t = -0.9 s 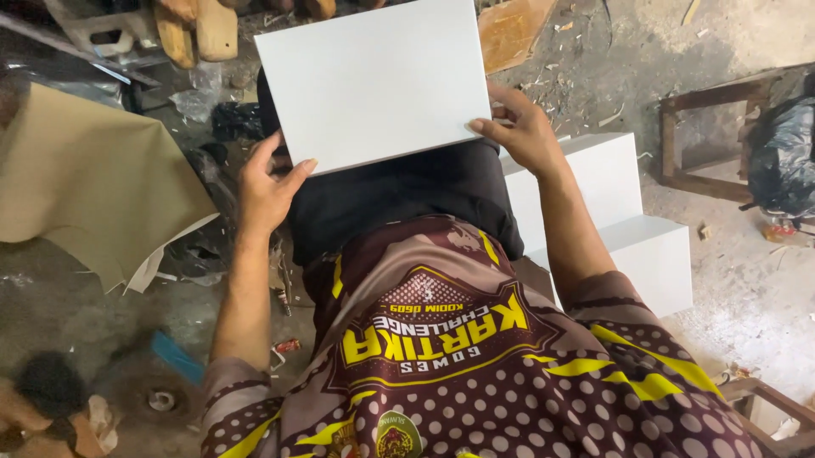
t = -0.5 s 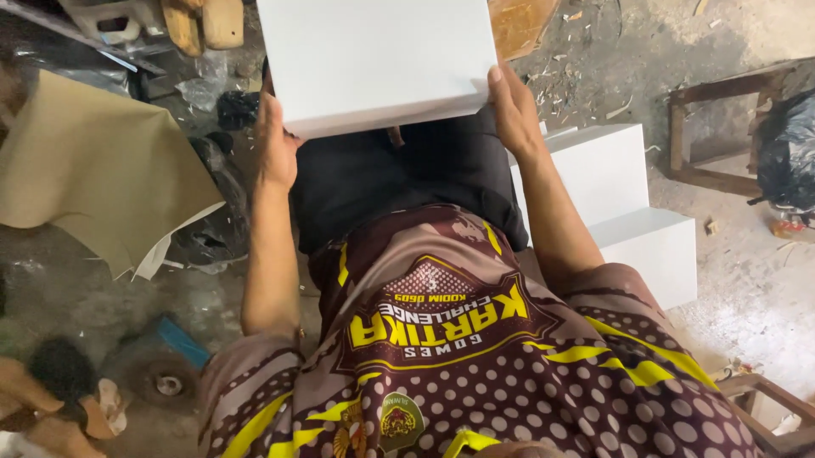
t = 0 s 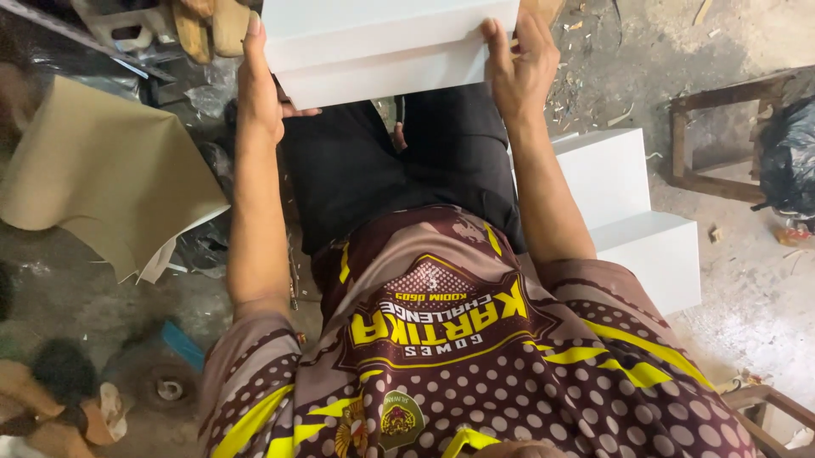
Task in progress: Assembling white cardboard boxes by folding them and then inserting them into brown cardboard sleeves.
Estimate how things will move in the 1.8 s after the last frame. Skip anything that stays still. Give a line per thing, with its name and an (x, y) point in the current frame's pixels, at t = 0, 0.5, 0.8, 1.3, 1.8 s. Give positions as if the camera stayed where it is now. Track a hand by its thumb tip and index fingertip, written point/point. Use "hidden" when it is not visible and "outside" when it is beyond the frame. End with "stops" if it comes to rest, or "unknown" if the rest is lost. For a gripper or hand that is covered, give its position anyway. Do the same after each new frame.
left hand: (255, 24)/(303, 35) (254, 22)/(300, 30) (255, 26)/(297, 32) (272, 45)/(289, 22) (296, 76)/(281, 27)
right hand: (488, 23)/(499, 31) (515, 20)/(509, 49) (516, 20)/(506, 44) (538, 12)/(517, 39) outside

